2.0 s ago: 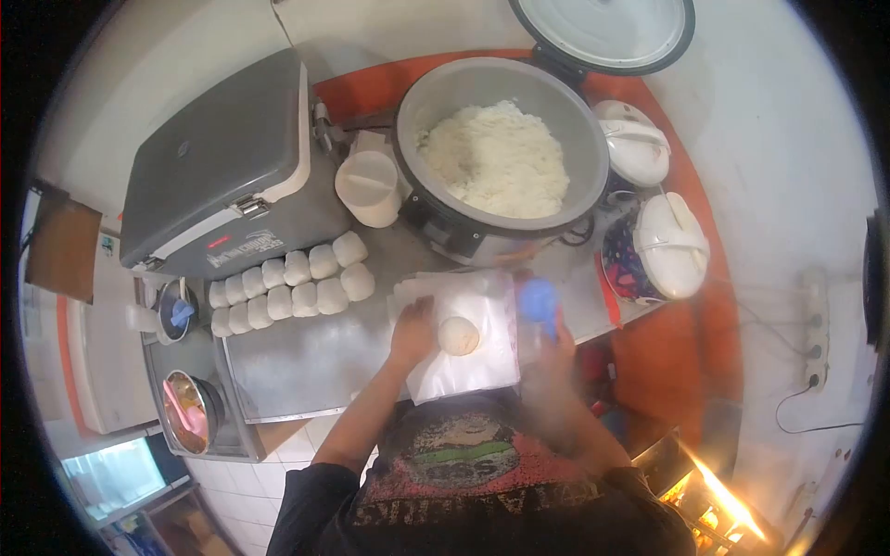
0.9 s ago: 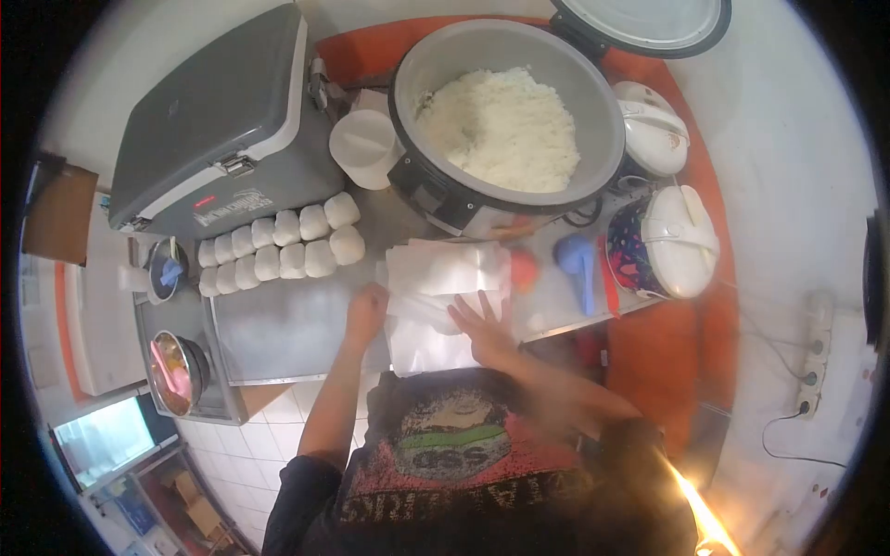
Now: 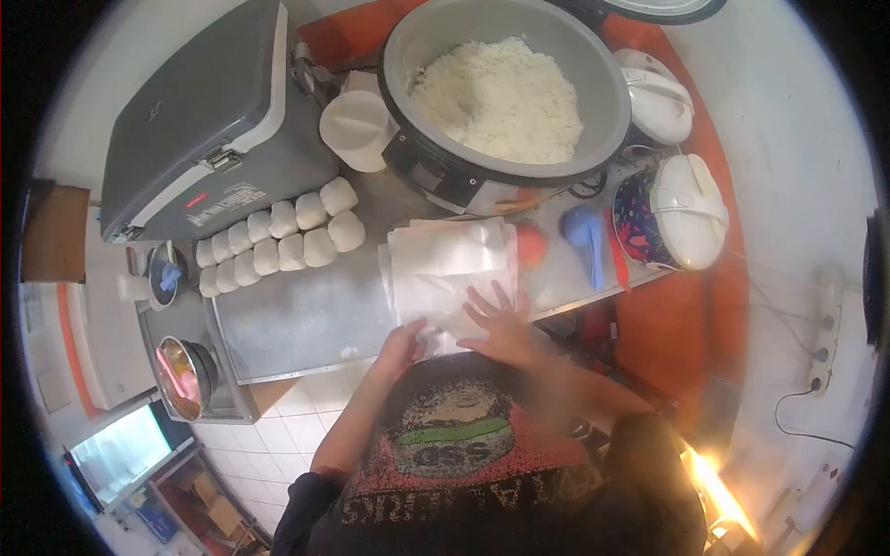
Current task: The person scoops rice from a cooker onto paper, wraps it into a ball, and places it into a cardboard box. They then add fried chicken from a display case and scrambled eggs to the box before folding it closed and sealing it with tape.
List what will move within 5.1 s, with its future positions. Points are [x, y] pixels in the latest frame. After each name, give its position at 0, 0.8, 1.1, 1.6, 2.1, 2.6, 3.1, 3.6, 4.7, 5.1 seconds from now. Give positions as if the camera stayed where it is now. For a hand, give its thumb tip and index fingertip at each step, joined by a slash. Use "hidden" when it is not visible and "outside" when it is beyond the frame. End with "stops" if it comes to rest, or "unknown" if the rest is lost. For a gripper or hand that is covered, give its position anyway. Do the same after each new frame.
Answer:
blue plastic rice scoop: [585, 236] [585, 236] [585, 236] [585, 236] [585, 236] [585, 236] [585, 236] [586, 217] [467, 101] [456, 131]
rice ball with white paper wrapper: [456, 303] [457, 289] [456, 290] [457, 289] [456, 288] [420, 278] [317, 299] [222, 310] stops
left hand: [424, 321]/[432, 333] [431, 281]/[429, 279] [435, 287]/[434, 281] [424, 301]/[431, 291] [437, 307]/[436, 297] [404, 301]/[411, 288] [304, 311]/[303, 296] [213, 315]/[219, 313] [435, 112]/[412, 88] [430, 111]/[409, 86]
right hand: [474, 332]/[466, 311] [493, 277]/[486, 272] [486, 283]/[480, 275] [491, 298]/[483, 288] [464, 281]/[473, 279] [398, 290]/[425, 255] [356, 273]/[370, 247] [600, 228]/[614, 224] [495, 105]/[491, 101] [487, 138]/[486, 134]

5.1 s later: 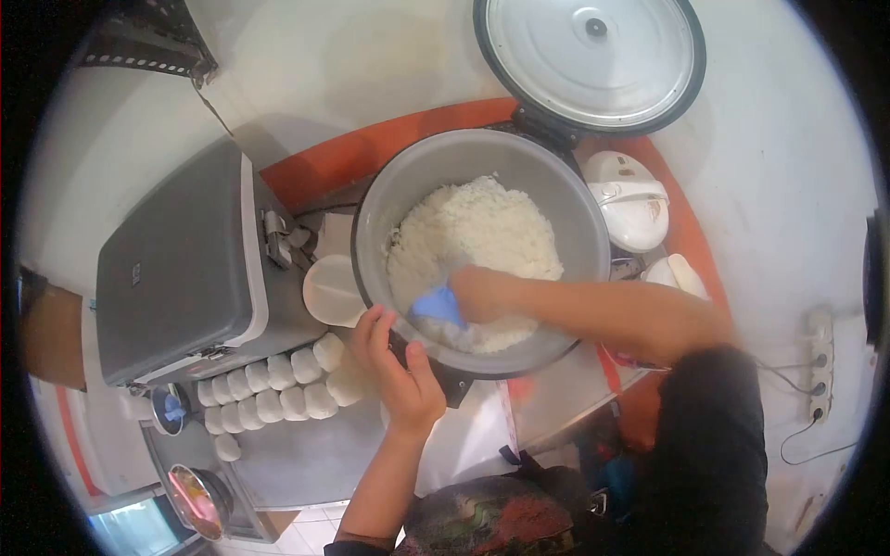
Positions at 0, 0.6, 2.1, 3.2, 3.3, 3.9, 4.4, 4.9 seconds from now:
blue plastic rice scoop: [438, 306] [426, 256] [489, 421] [576, 349] stops
left hand: [413, 344]/[387, 313] [423, 373]/[386, 349] [413, 425]/[416, 401] [436, 458]/[439, 452] [437, 462]/[440, 454] [395, 440]/[392, 436] [440, 483]/[434, 493] [446, 465]/[442, 455]
right hand: [470, 313]/[468, 304] [439, 289]/[438, 293] [509, 452]/[510, 426] [478, 434]/[473, 421] [461, 450]/[445, 424] [462, 461]/[444, 436] [468, 470]/[452, 449] [458, 453]/[457, 443]

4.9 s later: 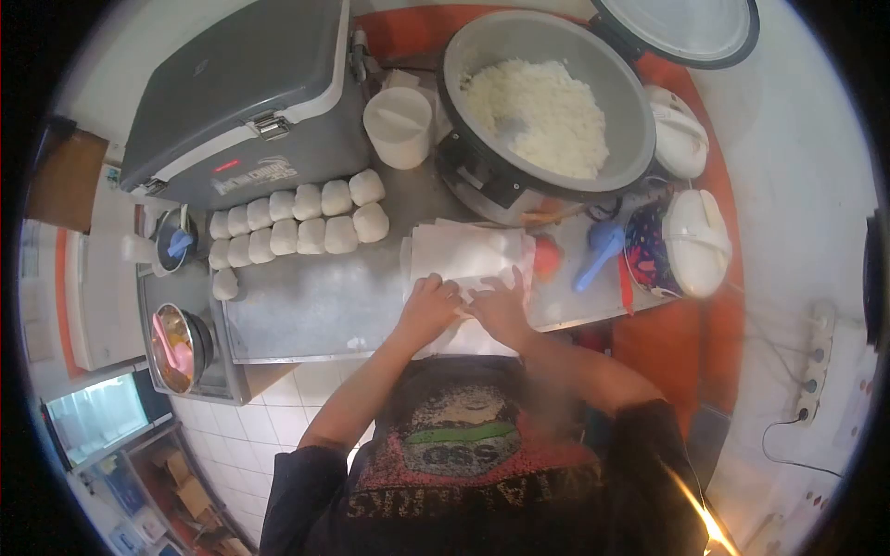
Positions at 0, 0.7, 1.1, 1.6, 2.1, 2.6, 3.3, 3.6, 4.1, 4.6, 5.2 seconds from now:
blue plastic rice scoop: [602, 247] [602, 247] [602, 247] [602, 247] [602, 247] [602, 247] [602, 247] [602, 247] [607, 236] [566, 53] [477, 130]
rice ball with white paper wrapper: [466, 297] [461, 293] [461, 295] [461, 289] [452, 285] [413, 273] [258, 292] [244, 279] stops
left hand: [459, 316]/[459, 302] [435, 285]/[436, 284] [434, 303]/[439, 289] [433, 288]/[435, 283] [440, 308]/[440, 294] [403, 301]/[406, 288] [255, 295]/[258, 293] [237, 283]/[242, 286] [265, 303]/[260, 298] [465, 160]/[460, 129] [467, 88]/[443, 73]
right hand: [472, 309]/[473, 300] [488, 284]/[486, 282] [489, 302]/[482, 289] [481, 270]/[482, 269] [446, 282]/[471, 274] [395, 289]/[414, 256] [407, 261]/[416, 238] [575, 253]/[586, 250] [611, 243]/[620, 241] [602, 80]/[603, 57] [503, 131]/[496, 130]

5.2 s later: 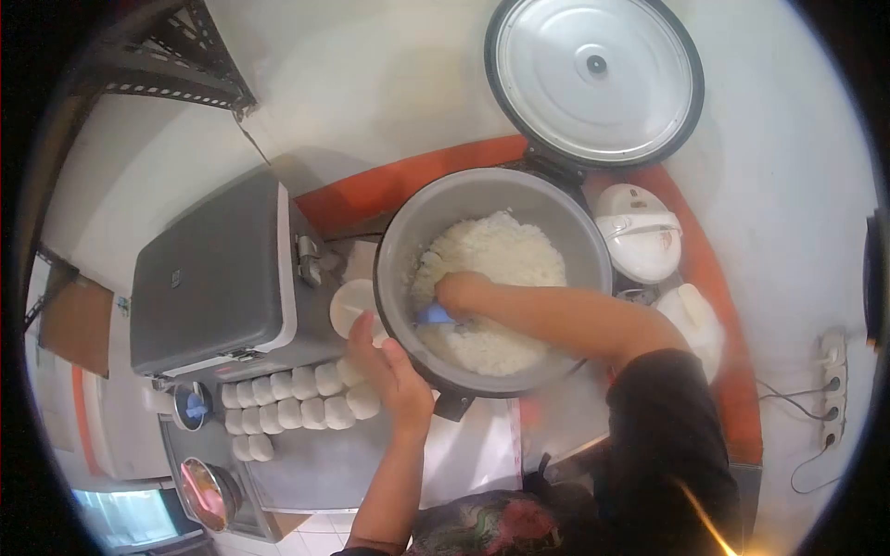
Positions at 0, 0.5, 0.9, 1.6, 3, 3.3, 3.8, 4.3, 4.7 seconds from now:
blue plastic rice scoop: [435, 313] [445, 336] [443, 285] [452, 453] [578, 368] stops
left hand: [388, 341]/[368, 316] [382, 351]/[364, 319] [375, 374]/[354, 340] [432, 482]/[425, 427] [445, 467]/[449, 461] [446, 468]/[447, 462] [412, 445]/[412, 433] unknown
right hand: [459, 310]/[454, 307] [468, 348]/[474, 336] [455, 313]/[455, 312] [478, 474]/[459, 454] [470, 444]/[463, 423] [473, 476]/[463, 443] [478, 482]/[457, 458] unknown

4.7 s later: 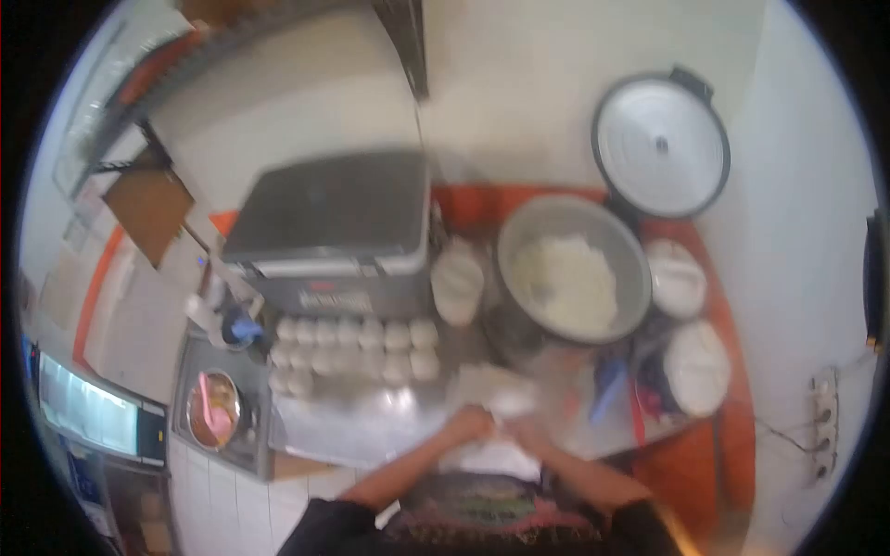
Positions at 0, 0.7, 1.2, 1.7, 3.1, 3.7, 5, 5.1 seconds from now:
rice ball with white paper wrapper: [501, 423] [494, 420] [496, 422] [499, 420] [351, 403] [321, 386] stops
brown cardboard takeaway box: outside outside outside outside outside outside [410, 382] [395, 401]
left hand: [487, 430]/[485, 428] [476, 411]/[476, 408] [472, 431]/[478, 421] [478, 413]/[479, 412] [347, 407]/[349, 405] [295, 352]/[286, 354] [390, 456]/[397, 416] [385, 464]/[389, 410]
right hand: [505, 430]/[511, 429] [516, 418]/[518, 414] [523, 434]/[517, 423] [519, 414]/[522, 410] [398, 408]/[411, 390] [502, 427]/[508, 417] [432, 451]/[458, 376] [419, 452]/[436, 399]

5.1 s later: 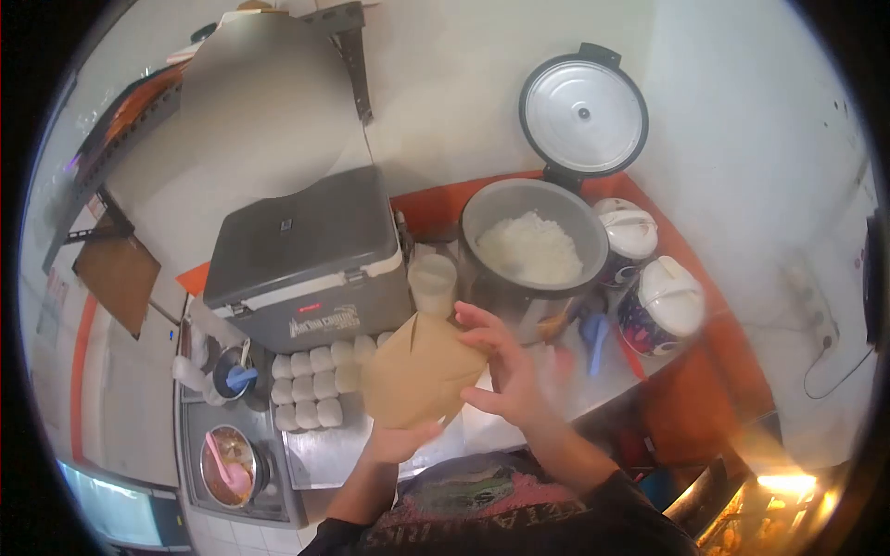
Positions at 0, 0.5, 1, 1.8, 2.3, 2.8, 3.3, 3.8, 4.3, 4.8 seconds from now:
brown cardboard takeaway box: [420, 370] [426, 402] [422, 387] [429, 425] [428, 436] [432, 442] [429, 434] [428, 443] [435, 458] [472, 387]
left hand: [434, 419]/[422, 368] [441, 421]/[431, 385] [425, 403]/[412, 372] [429, 439]/[424, 404] [399, 454]/[418, 426] [425, 474]/[435, 452] [388, 430]/[409, 426] [401, 431]/[410, 408] [412, 455]/[418, 431] [469, 412]/[479, 405]
right hand: [461, 395]/[463, 337] [451, 406]/[460, 375] [438, 400]/[452, 345] [434, 397]/[428, 377] [447, 452]/[425, 382] [442, 433]/[442, 417] [437, 434]/[436, 421] [436, 400]/[427, 391] [429, 407]/[420, 405] [548, 386]/[544, 379]

